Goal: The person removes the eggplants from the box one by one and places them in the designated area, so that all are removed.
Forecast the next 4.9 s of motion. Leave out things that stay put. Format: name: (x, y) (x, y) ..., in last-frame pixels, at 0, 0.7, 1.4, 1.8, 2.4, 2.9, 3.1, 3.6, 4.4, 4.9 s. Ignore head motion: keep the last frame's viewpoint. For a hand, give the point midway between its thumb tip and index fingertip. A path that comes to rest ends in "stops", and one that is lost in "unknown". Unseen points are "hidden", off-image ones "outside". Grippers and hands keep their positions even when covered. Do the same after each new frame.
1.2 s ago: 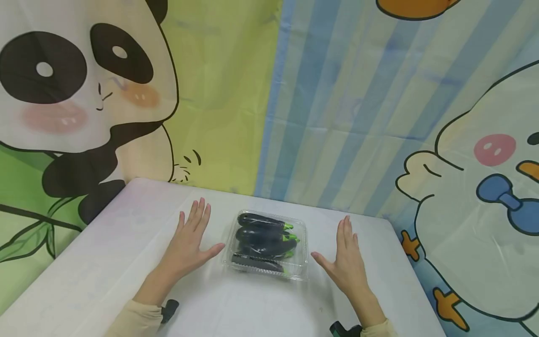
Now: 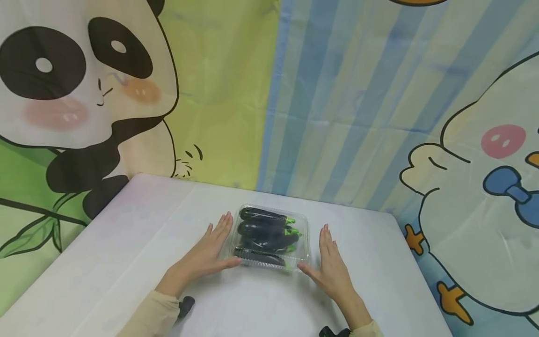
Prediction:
right hand: (309, 248) (301, 255) stops

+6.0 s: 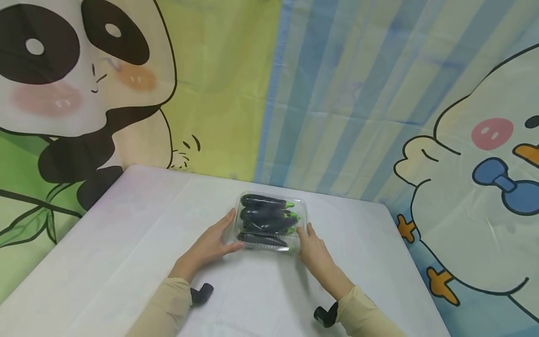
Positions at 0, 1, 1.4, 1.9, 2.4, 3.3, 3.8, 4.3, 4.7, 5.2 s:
right hand: (299, 241) (302, 237) (306, 246) (303, 248) (296, 251) (263, 247) (257, 245) stops

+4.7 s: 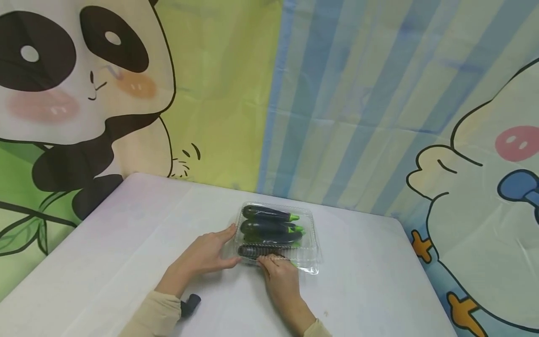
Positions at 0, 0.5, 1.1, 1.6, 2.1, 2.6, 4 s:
left hand: (236, 242) (240, 244) (238, 243) (237, 241) (237, 240) (238, 239) (245, 197)

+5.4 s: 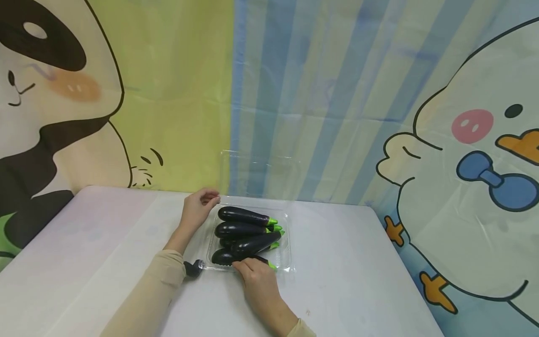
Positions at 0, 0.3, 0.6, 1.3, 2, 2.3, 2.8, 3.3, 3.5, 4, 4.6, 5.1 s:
left hand: (216, 197) (216, 199) (215, 200) (214, 203) (212, 235) (210, 241) (207, 248) stops
right hand: (231, 267) (231, 266) (232, 266) (232, 266) (231, 269) (230, 270) (273, 231) (274, 236) (274, 238) (273, 240) stops

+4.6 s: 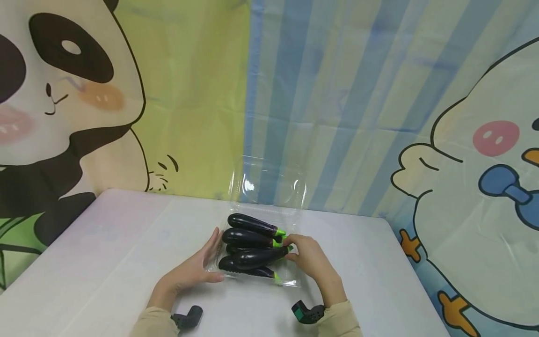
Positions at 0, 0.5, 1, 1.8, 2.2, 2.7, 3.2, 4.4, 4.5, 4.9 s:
dark purple eggplant with green stem: (262, 257) (262, 252) (262, 248) (263, 248) (264, 248) (269, 244) (295, 235) (329, 230) (329, 231) (326, 235)
right hand: (282, 253) (282, 252) (281, 247) (286, 243) (289, 245) (295, 241) (321, 233) (356, 234) stops

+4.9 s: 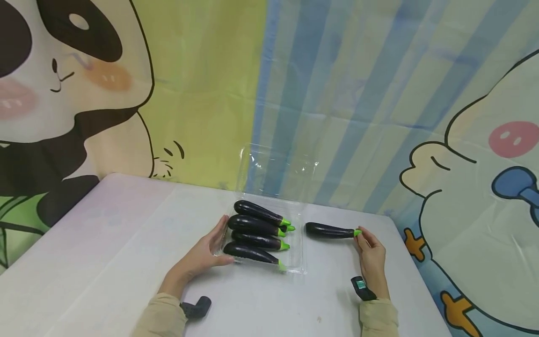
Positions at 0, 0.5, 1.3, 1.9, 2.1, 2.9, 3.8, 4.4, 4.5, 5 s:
right hand: (358, 231) (356, 232) (355, 233) (352, 235) (352, 236) (352, 235) (356, 233) (348, 215) (343, 213) (313, 214)

